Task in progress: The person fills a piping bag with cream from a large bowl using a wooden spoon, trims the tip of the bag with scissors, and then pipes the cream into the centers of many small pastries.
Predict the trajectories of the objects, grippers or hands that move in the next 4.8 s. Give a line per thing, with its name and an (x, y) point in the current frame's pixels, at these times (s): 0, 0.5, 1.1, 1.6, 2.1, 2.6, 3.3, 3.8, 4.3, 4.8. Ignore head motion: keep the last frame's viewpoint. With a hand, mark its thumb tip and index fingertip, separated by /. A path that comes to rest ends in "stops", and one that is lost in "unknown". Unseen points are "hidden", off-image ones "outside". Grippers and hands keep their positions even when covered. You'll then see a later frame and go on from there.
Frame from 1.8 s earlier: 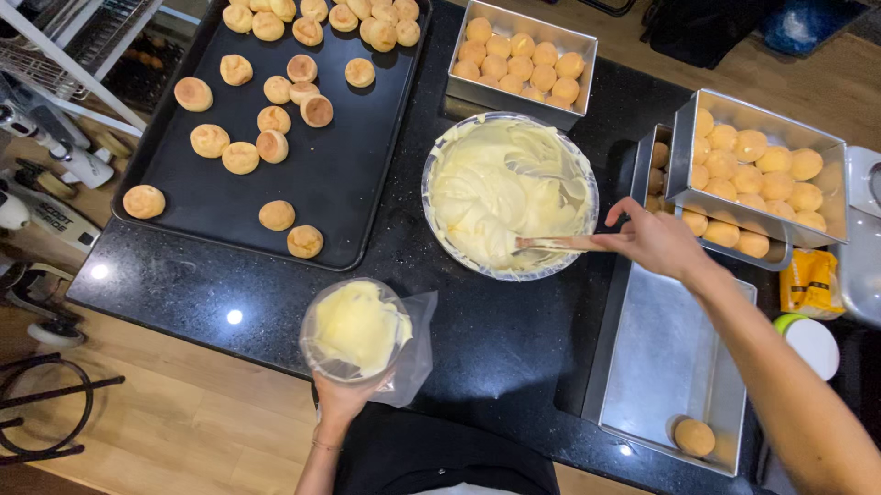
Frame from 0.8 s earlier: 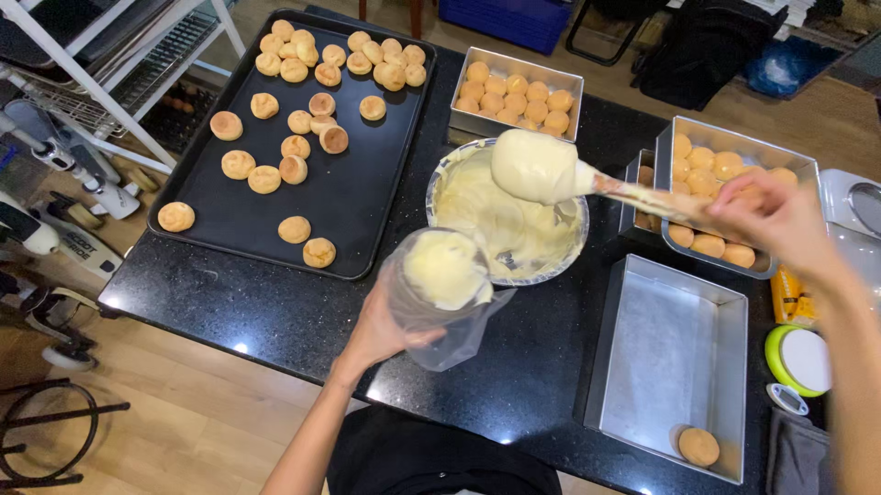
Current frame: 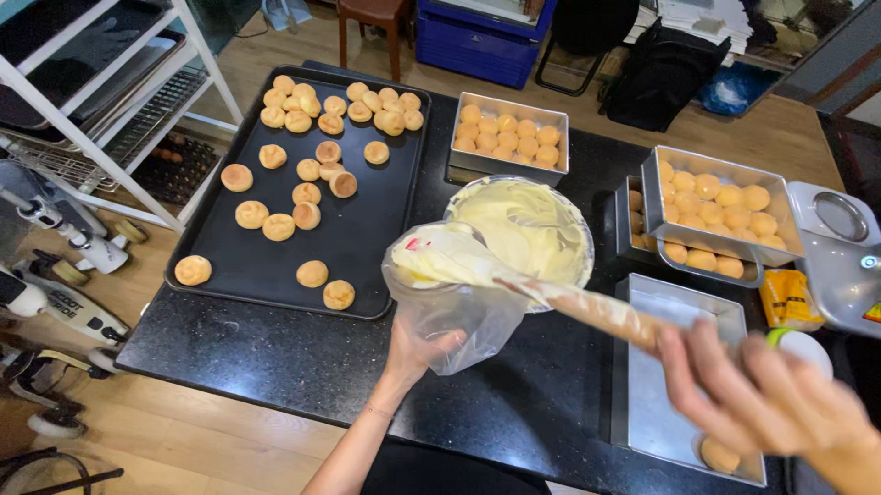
wooden-handled spatula: (564, 298) (608, 292) (664, 288) (569, 286) (547, 304) (618, 250) (628, 280) (631, 242) (578, 295) (530, 297)
plastic piping bag: (447, 289) (411, 267) (394, 296) (425, 345) (409, 336) (429, 285) (457, 263) (449, 262) (350, 339) (362, 347)
clear plastic cup: (435, 282) (393, 261) (372, 285) (409, 333) (396, 324) (416, 274) (437, 246) (427, 246) (342, 324) (353, 330)
left hand: (464, 336)/(448, 292) (430, 324)/(399, 265) (410, 347)/(387, 284) (425, 386)/(402, 315) (415, 381)/(390, 320) (423, 340)/(406, 269) (453, 312)/(435, 232) (451, 313)/(423, 238) (352, 397)/(345, 325) (366, 406)/(353, 341)
right hand: (683, 342)/(676, 326) (728, 338)/(721, 329) (770, 326)/(757, 346) (604, 281)/(629, 279) (596, 322)/(598, 328) (682, 290)/(677, 293) (768, 354)/(786, 329) (734, 296)/(731, 307) (616, 299)/(640, 300) (575, 312)/(594, 320)

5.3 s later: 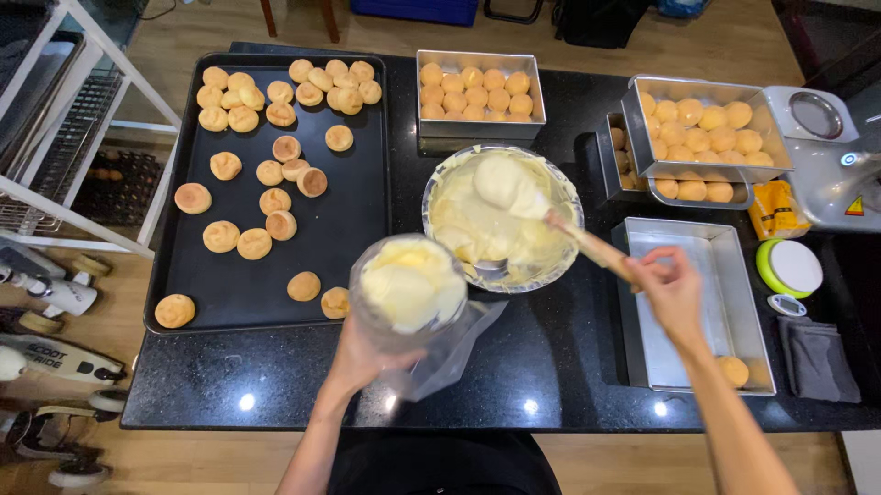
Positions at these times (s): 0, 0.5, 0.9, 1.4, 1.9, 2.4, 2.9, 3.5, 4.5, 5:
wooden-handled spatula: (571, 234) (613, 261) (632, 266) (579, 255) (570, 263) (570, 263) (570, 263) (570, 263) (570, 263) hidden
plastic piping bag: (412, 292) (466, 260) (447, 256) (444, 327) (461, 330) (458, 321) (442, 311) (447, 229) outside outside
clear plastic cup: (406, 296) (432, 280) (393, 280) (422, 319) (458, 293) (428, 309) (428, 309) (428, 309) hidden hidden
left hand: (424, 355)/(394, 284) (468, 308)/(436, 225) (458, 310)/(422, 228) (453, 374)/(413, 295) (456, 369)/(437, 305) (402, 297)/(414, 309) (407, 275)/(426, 269) (351, 184)/(362, 181) outside outside
right hand: (632, 265)/(646, 260) (732, 313)/(788, 310) (741, 321)/(798, 324) (617, 264)/(655, 251) (565, 347)/(543, 346) (507, 353)/(500, 344) (512, 336)/(495, 319) (562, 249)/(530, 250) outside outside

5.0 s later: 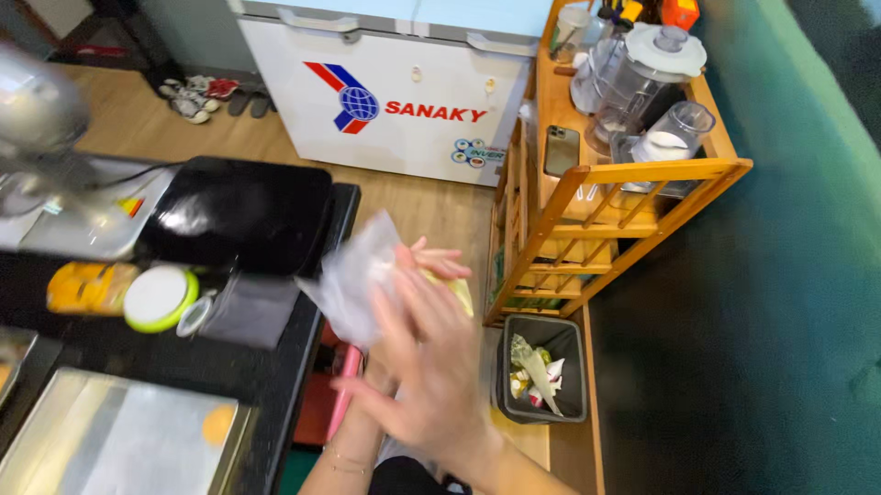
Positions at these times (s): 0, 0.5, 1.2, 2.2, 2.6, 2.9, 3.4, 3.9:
plastic piping bag: (392, 282) (444, 169) outside outside outside outside outside outside
dark-handled scissors: hidden hidden hidden (582, 18) (601, 29) outside outside outside
left hand: (403, 248)/(454, 264) (440, 105)/(472, 96) outside outside outside outside outside outside
right hand: (374, 368)/(400, 320) (459, 216)/(496, 179) outside (579, 11)/(646, 5) (585, 7)/(617, 35) outside outside outside

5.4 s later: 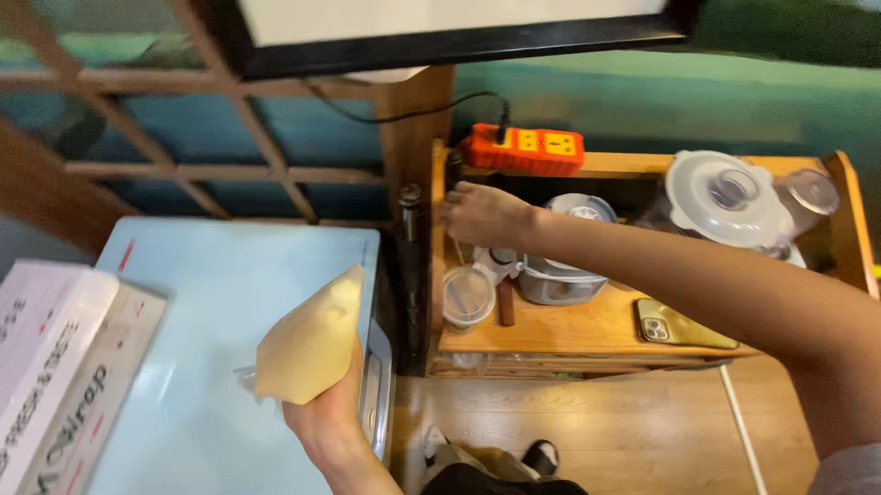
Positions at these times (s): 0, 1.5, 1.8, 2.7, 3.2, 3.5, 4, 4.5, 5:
plastic piping bag: (310, 344) hidden hidden hidden outside outside hidden hidden hidden

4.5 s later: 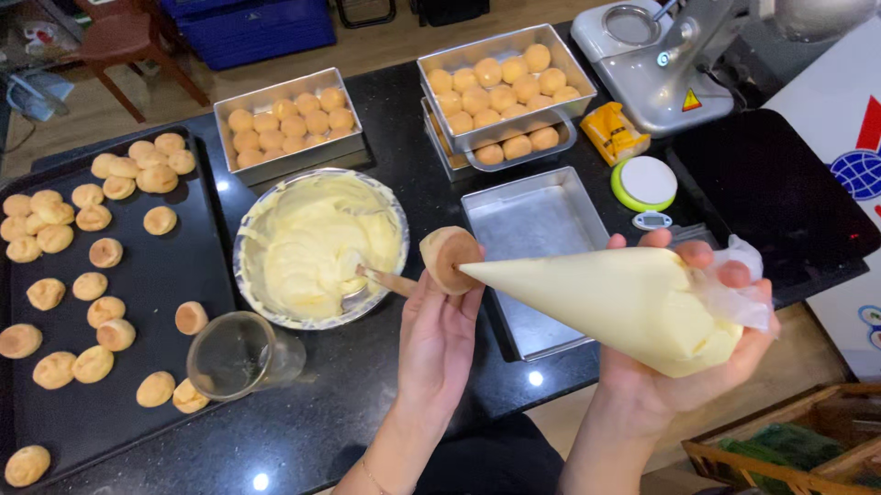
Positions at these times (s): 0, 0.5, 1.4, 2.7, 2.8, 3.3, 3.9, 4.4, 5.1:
plastic piping bag: (626, 302) (638, 294) (645, 289) (626, 265) (623, 264) (679, 261) (460, 218) (548, 205) (562, 208)
small round pastry: (452, 258) (479, 258) (486, 256) (496, 249) (496, 249) (493, 258) (282, 311) (241, 230) (224, 240)
left hand: (436, 273)/(454, 247) (466, 265)/(481, 247) (465, 261)/(482, 237) (466, 241)/(501, 224) (466, 240)/(503, 223) (467, 248)/(512, 232) (244, 309)/(276, 275) (241, 220)/(237, 215) (238, 237)/(211, 232)
right hand: (768, 299)/(720, 305) (785, 263)/(713, 309) (779, 245)/(723, 299) (750, 226)/(671, 269) (748, 227)/(666, 270) (809, 234)/(755, 248) (521, 189)/(497, 190) (624, 180)/(600, 188) (643, 188)/(616, 192)

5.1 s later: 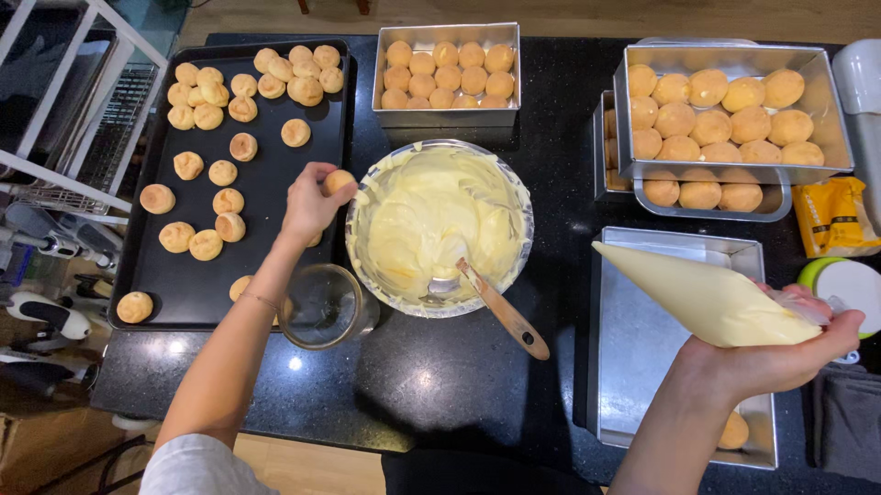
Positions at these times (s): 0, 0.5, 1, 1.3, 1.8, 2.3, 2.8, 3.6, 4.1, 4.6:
plastic piping bag: (716, 300) (832, 341) outside outside (578, 312) (527, 306) (498, 323) (564, 441) (661, 482) (684, 483)
small round pastry: (339, 183) (362, 212) (660, 379) (659, 402) (692, 425) (692, 425) (692, 425) hidden hidden hidden
small round pastry: (307, 91) (307, 91) (307, 91) (307, 91) (307, 91) (307, 91) (283, 96) (403, 314) (493, 357) (502, 370)
left hand: (352, 188)/(330, 173) (334, 201)/(394, 196) (686, 409)/(681, 370) (689, 393)/(678, 373) (324, 276)/(336, 284) (299, 136)/(291, 127) (290, 102)/(288, 87) (383, 312)/(412, 293) (479, 352)/(495, 320) (483, 359)/(515, 333)
right hand: (852, 331)/(804, 315) outside outside outside (668, 311)/(650, 316) (582, 295)/(566, 289) (560, 335)/(539, 334) outside outside outside

